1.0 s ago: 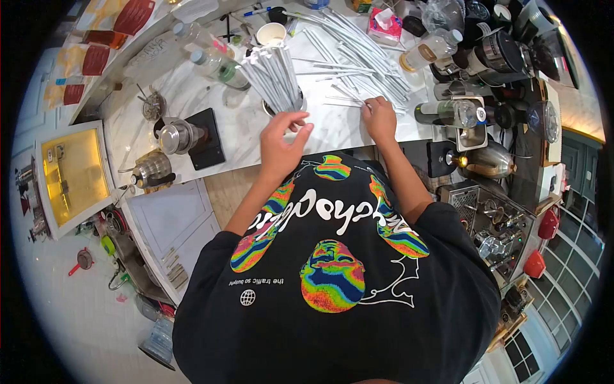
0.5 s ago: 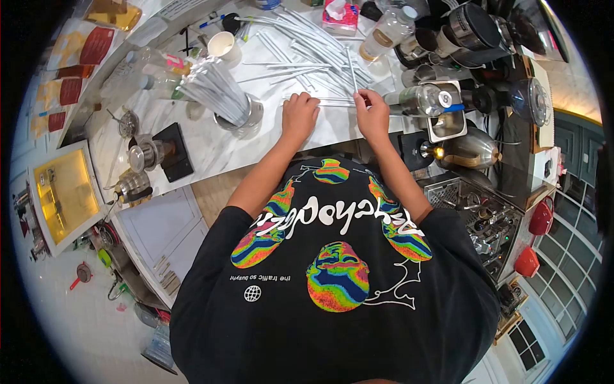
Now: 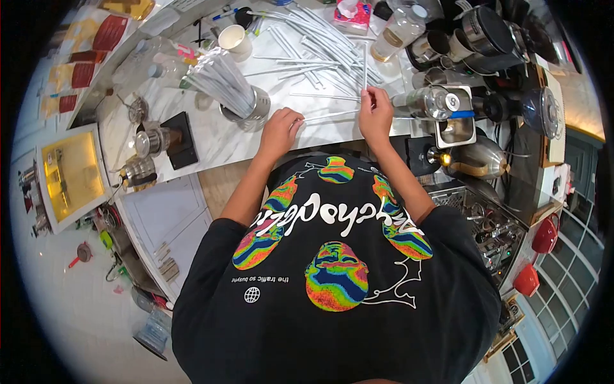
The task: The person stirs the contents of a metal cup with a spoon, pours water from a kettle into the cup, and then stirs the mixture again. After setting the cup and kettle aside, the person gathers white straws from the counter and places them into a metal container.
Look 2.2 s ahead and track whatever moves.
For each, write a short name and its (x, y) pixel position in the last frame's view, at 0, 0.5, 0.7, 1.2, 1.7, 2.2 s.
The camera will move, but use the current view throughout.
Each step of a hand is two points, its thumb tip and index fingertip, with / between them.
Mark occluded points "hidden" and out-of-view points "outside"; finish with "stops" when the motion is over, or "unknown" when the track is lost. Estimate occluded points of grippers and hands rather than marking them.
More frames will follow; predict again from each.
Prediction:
white wrapped straw: (366, 69) (263, 88) (221, 50) hidden hidden hidden
white wrapped straw: (331, 116) (242, 142) (221, 139) (175, 89) hidden hidden
left hand: (301, 122)/(301, 118) (237, 157)/(234, 154) (220, 158)/(218, 156) (186, 117)/(185, 114) (211, 118)/(206, 107) (211, 150)/(208, 143)
right hand: (363, 90)/(365, 89) (265, 97)/(268, 91) (216, 72)/(220, 64) (262, 120)/(269, 115) (272, 133)/(277, 132) (248, 147)/(252, 142)

